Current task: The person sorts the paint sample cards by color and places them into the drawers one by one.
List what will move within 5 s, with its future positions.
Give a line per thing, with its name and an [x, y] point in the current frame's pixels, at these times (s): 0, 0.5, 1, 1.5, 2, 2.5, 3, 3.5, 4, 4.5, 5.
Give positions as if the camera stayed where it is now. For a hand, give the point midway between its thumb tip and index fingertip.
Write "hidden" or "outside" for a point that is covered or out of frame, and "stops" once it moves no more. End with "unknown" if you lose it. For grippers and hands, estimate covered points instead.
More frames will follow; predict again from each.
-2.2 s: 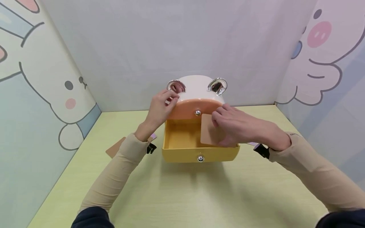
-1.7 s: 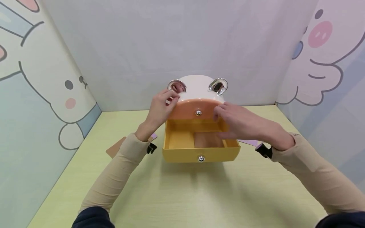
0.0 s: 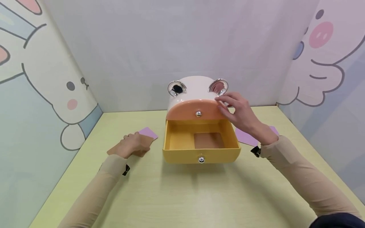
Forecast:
brown paint sample card: [140, 143] [141, 143] [140, 142] [138, 140] [141, 133] [151, 128] [172, 131] [183, 132] [187, 142] stops
left hand: [141, 144] [142, 140] [141, 140] [140, 136] [143, 130] [156, 130] [178, 134] [187, 137] [164, 133] [123, 148] [125, 148]

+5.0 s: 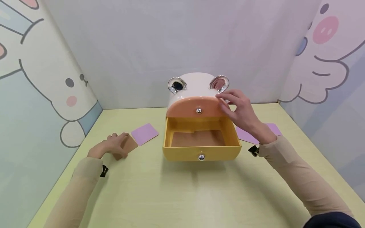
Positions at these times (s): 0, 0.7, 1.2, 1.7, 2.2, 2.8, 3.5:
brown paint sample card: [124, 146] [123, 146] [122, 141] [131, 135] [141, 129] [162, 128] [184, 129]
left hand: [125, 146] [123, 143] [121, 138] [130, 131] [141, 126] [164, 127] [184, 130]

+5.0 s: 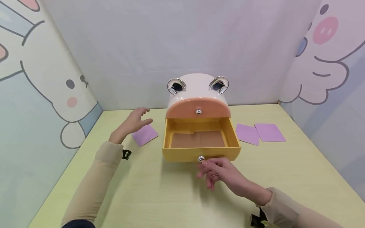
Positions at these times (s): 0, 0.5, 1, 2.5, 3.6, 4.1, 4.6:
yellow drawer: [201, 142] [201, 142] [201, 142] [198, 126] stops
left hand: [149, 115] [170, 104] [175, 104] stops
right hand: [200, 168] [197, 163] [197, 162] [196, 132] [193, 142] [194, 143] [194, 148]

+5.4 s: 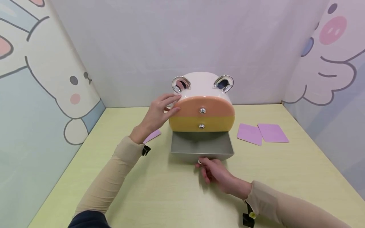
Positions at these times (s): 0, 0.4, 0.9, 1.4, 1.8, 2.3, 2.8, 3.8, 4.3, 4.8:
purple paint sample card: [152, 136] [152, 136] [152, 136] [148, 133] [148, 133] [148, 134] [150, 134] [180, 144] [194, 146] [198, 152]
left hand: [181, 103] [180, 103] [156, 112] [148, 132] [149, 132] [149, 131] [152, 133] [182, 149] [197, 152] [198, 141]
right hand: [198, 166] [199, 174] [199, 176] [201, 178] [205, 175] [229, 113] [226, 102] stops

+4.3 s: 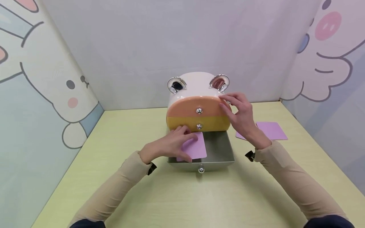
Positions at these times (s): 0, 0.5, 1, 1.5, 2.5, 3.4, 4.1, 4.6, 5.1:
purple paint sample card: [272, 130] [272, 130] [272, 130] [270, 131] [270, 130] [266, 128] [261, 134] stops
left hand: [195, 152] [195, 142] [178, 101] stops
right hand: [221, 101] [222, 101] [248, 105] [273, 125] [274, 126] [268, 125] [263, 131] stops

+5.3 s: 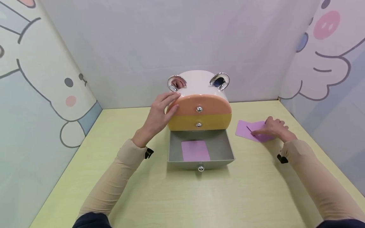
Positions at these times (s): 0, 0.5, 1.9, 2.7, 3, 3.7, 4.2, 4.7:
purple paint sample card: [261, 131] [258, 128] [226, 140] [201, 150] stops
right hand: [263, 130] [259, 127] [226, 146] [220, 146] [245, 132] [249, 131] [248, 132] [250, 135]

